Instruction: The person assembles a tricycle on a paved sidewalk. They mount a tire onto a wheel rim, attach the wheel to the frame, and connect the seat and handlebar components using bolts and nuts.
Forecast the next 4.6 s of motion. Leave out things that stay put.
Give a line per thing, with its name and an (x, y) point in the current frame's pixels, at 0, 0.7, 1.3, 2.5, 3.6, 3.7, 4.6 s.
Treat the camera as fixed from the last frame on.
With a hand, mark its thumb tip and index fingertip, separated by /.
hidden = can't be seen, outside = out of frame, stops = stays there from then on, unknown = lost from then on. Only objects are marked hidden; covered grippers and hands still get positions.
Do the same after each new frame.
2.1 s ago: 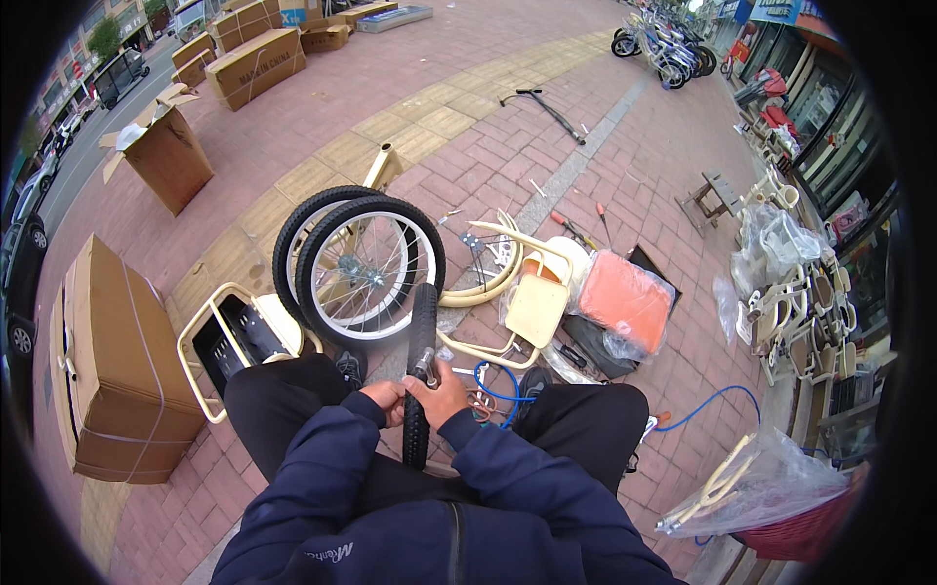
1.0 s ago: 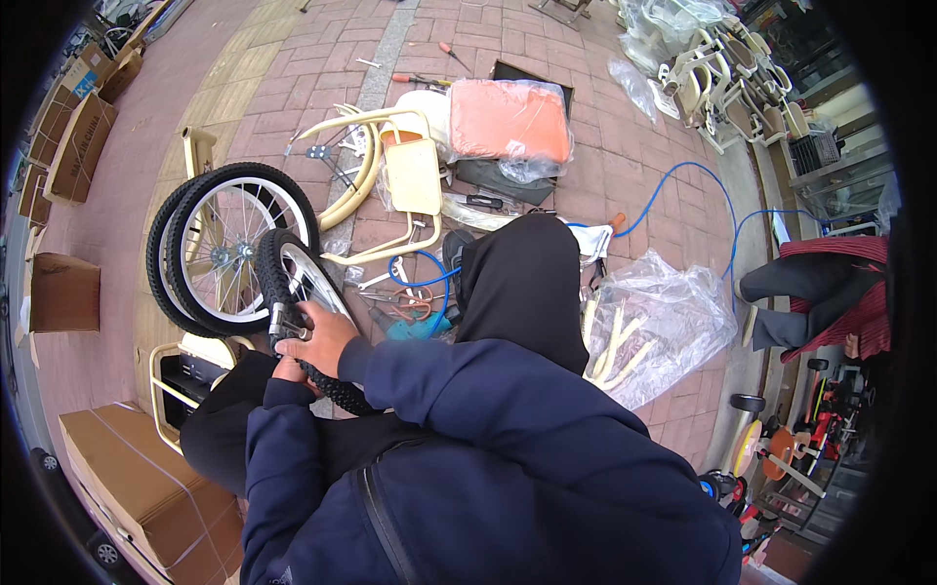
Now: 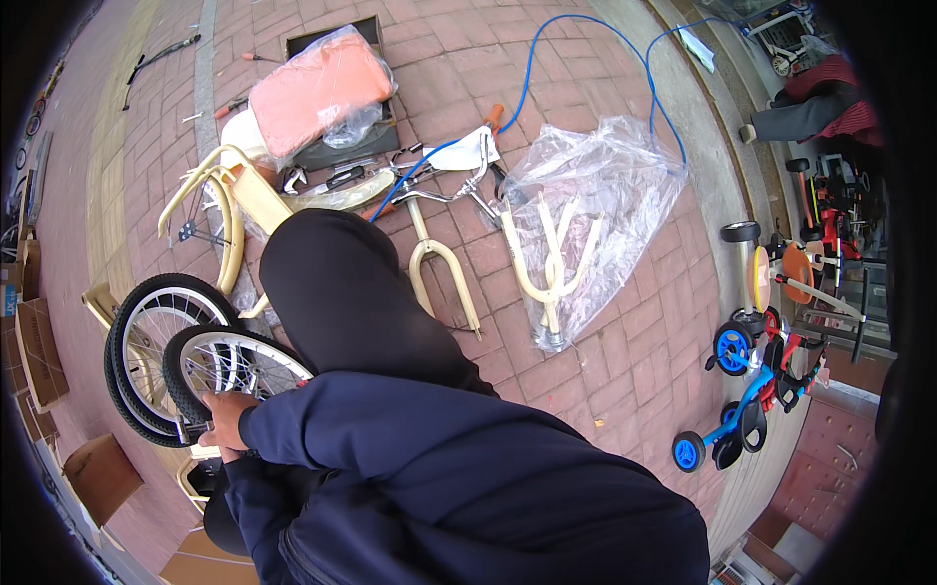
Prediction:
yellow-handled air inflator on blue hose: (193, 429) (191, 425) (203, 420) (248, 400) (259, 417) stops
left hand: (236, 406)/(249, 400) (233, 406)/(244, 401) (235, 412)/(243, 405) (236, 437)/(231, 439) (240, 445)/(235, 456) stops
right hand: (207, 440)/(215, 407) (205, 438)/(211, 403) (213, 435)/(217, 397) (244, 406)/(261, 396) (259, 422)/(271, 417) (259, 422)/(271, 417) (263, 427)/(276, 422)

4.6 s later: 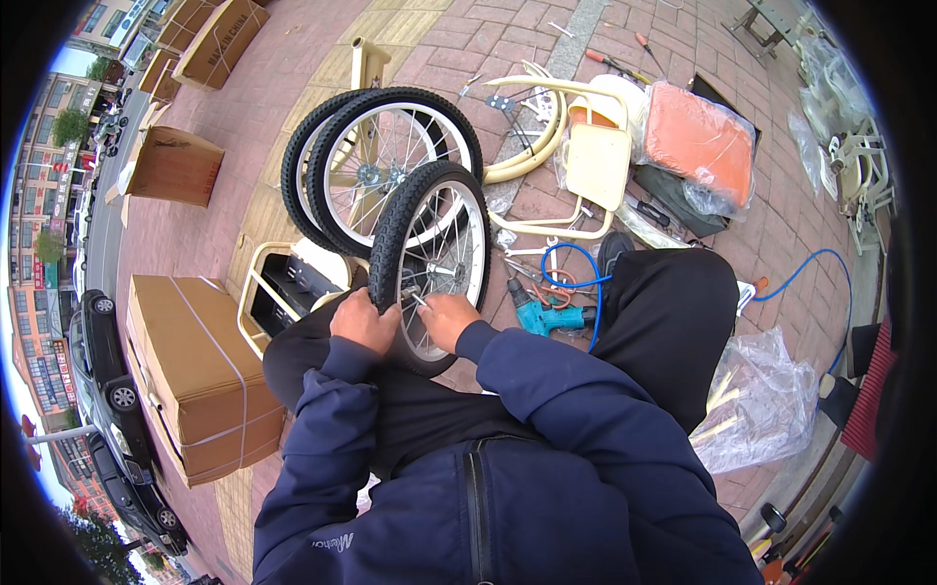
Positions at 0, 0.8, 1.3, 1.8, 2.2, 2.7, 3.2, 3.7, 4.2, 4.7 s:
yellow-handled air inflator on blue hose: (423, 303) (422, 304) (462, 293) (467, 285) (471, 298) (461, 266) (452, 273) (440, 280) stops
left hand: (393, 307)/(372, 308) (397, 311)/(372, 310) (408, 296)/(393, 303) (430, 280)/(425, 301) (428, 278)/(427, 297) (382, 258)/(410, 275) (396, 260)/(414, 282) (386, 267)/(400, 289) stops
right hand: (419, 309)/(431, 315) (418, 312)/(431, 317) (438, 297)/(460, 301) (440, 261)/(444, 278) (438, 262)/(446, 281) (447, 275)/(455, 275) (445, 277)/(457, 286) (435, 280)/(447, 292) (428, 282)/(443, 294) (427, 283)/(441, 296)

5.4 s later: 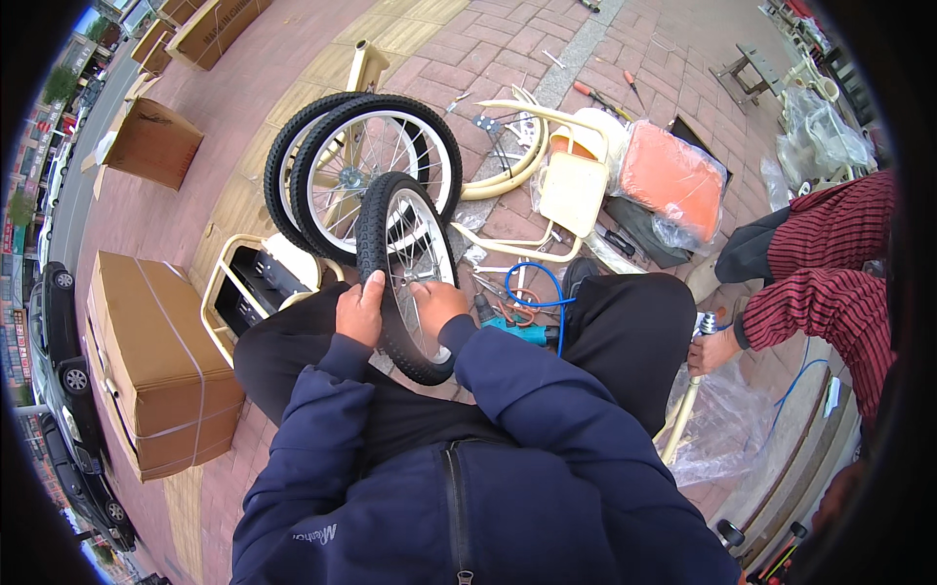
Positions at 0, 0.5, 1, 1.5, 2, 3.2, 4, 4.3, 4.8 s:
small spoked wheel with black tire: (408, 278) (424, 278) (427, 273) (410, 277) (415, 277) (432, 245) (409, 266) (398, 262) (387, 253)
yellow-handled air inflator on blue hose: (417, 285) (427, 275) (464, 306) (466, 306) (488, 330) (396, 250) (352, 239) (342, 236) (335, 233)
cream front fork: (682, 417) (682, 417) (682, 417) (682, 417) (682, 417) (682, 417) (682, 417) (682, 417) (703, 411)
left hand: (377, 275)/(377, 300) (416, 307)/(423, 302) (432, 292)/(433, 298) (411, 278)/(401, 288) (435, 281)/(421, 289) (409, 294)/(399, 265) (349, 215)/(344, 228) (333, 209)/(329, 226) (325, 203)/(322, 220)
right hand: (411, 284)/(421, 297) (403, 288)/(420, 294) (424, 266)/(433, 280) (445, 300)/(456, 319) (462, 290)/(465, 308) (383, 239)/(399, 242) (653, 457)/(643, 464) (548, 480)/(548, 482) (560, 449)/(568, 450)

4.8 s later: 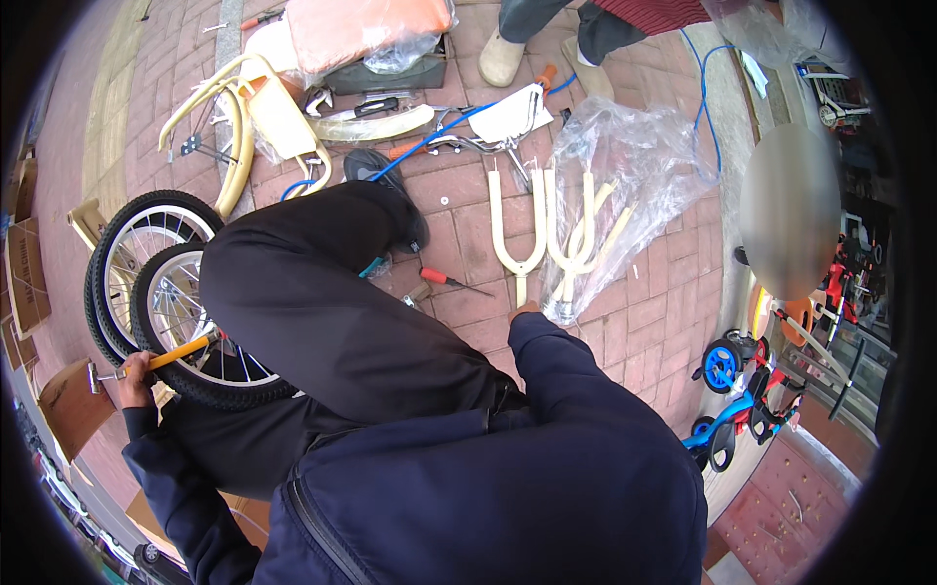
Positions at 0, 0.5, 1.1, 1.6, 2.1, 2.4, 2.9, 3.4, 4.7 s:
small spoked wheel with black tire: (205, 328) (208, 325) (209, 326) (207, 327) (204, 327) (204, 332) (208, 331) (213, 330) (197, 345)
yellow-handled air inflator on blue hose: (164, 358) (165, 359) (162, 356) (162, 356) (161, 356) (158, 357) (162, 356) (177, 352) (183, 340)
cream front fork: (520, 252) (513, 248) (593, 245) (578, 247) (576, 245) (576, 247) (569, 251) (367, 182) (410, 280)
left hand: (138, 352)/(151, 359) (141, 355)/(152, 361) (137, 353)/(147, 357) (135, 352)/(145, 357) (134, 353)/(144, 358) (132, 354)/(143, 356) (136, 354)/(146, 358) (160, 350)/(167, 353) (180, 335)/(184, 339)
right hand: (514, 312)/(525, 305) (488, 294)/(496, 293) (577, 289)/(585, 286) (560, 294)/(569, 289) (561, 296)/(571, 292) (565, 297)/(570, 293) (556, 298)/(560, 296) (438, 225)/(441, 216) (499, 125)/(498, 118)

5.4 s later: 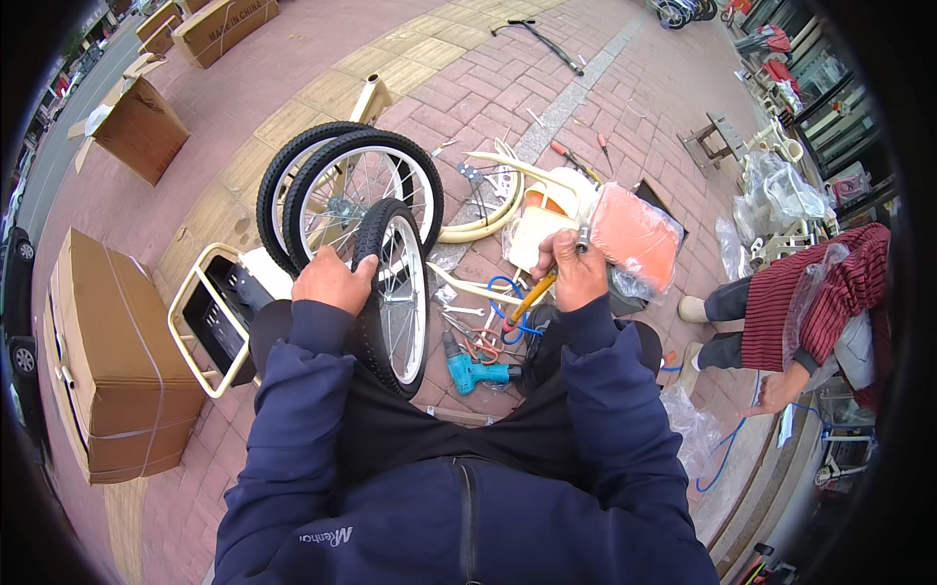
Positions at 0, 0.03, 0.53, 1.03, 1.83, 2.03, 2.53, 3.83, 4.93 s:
small spoked wheel with black tire: (391, 298) (391, 299) (409, 297) (409, 299) (413, 285) (422, 290) (411, 306) (388, 305) (417, 312)
yellow-handled air inflator on blue hose: (546, 281) (563, 280) (642, 335) (577, 381) (403, 290) (404, 286) (408, 314) (448, 297) (438, 318)
left hand: (382, 270)/(350, 275) (375, 264)/(338, 272) (397, 281)/(355, 273) (391, 276)/(350, 269) (379, 275)/(350, 255) (406, 311)/(409, 288) (416, 316)/(410, 313) (366, 268)/(330, 289) (412, 305)/(407, 318)
right hand: (555, 239)/(535, 256) (589, 229)/(565, 247) (674, 338)/(649, 335) (606, 399)/(595, 397) (397, 304)/(404, 302) (408, 295)/(412, 294) (600, 328)/(596, 319) (431, 292)/(433, 305) (406, 326)/(413, 321)

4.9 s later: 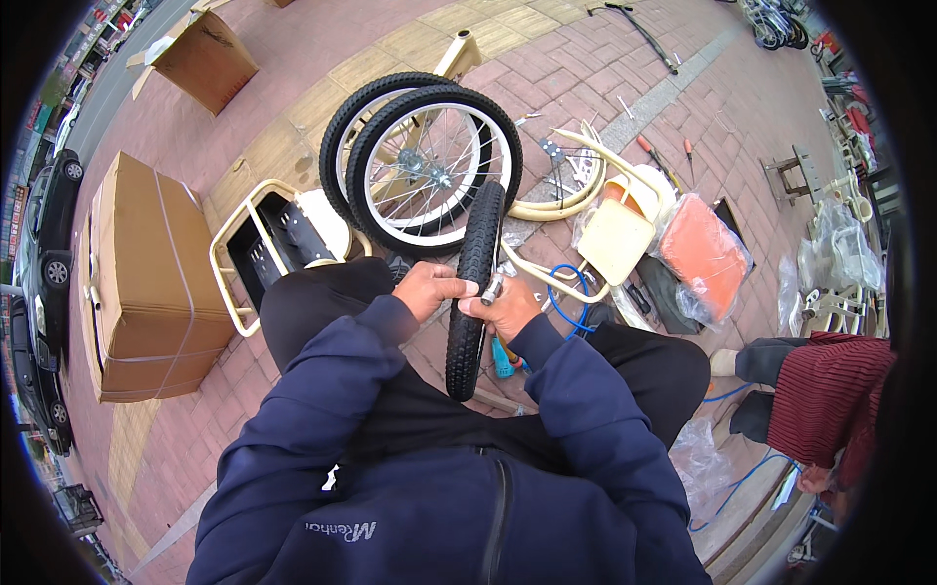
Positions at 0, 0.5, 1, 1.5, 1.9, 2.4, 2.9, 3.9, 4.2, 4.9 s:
small spoked wheel with black tire: (476, 290) (458, 275) (437, 268) (434, 264) (438, 266) (458, 279) (460, 272) stops
yellow-handled air inflator on blue hose: (496, 300) (495, 292) (483, 287) (478, 314) (474, 286) (463, 289) (463, 322) (453, 318) stops
left hand: (472, 281)/(464, 293) (439, 250)/(427, 267) (421, 238)/(424, 248) (446, 257)/(463, 277) (408, 217)/(374, 213) (444, 269)/(413, 258) (452, 271)/(418, 260) (441, 272)/(419, 263) stops
right hand: (461, 302)/(470, 297) (467, 295)/(477, 293) (455, 286)/(461, 279) (454, 307)/(454, 304) (456, 292)/(459, 287) (442, 293)/(449, 296) (435, 290)/(438, 303) (423, 282)/(421, 299) stops

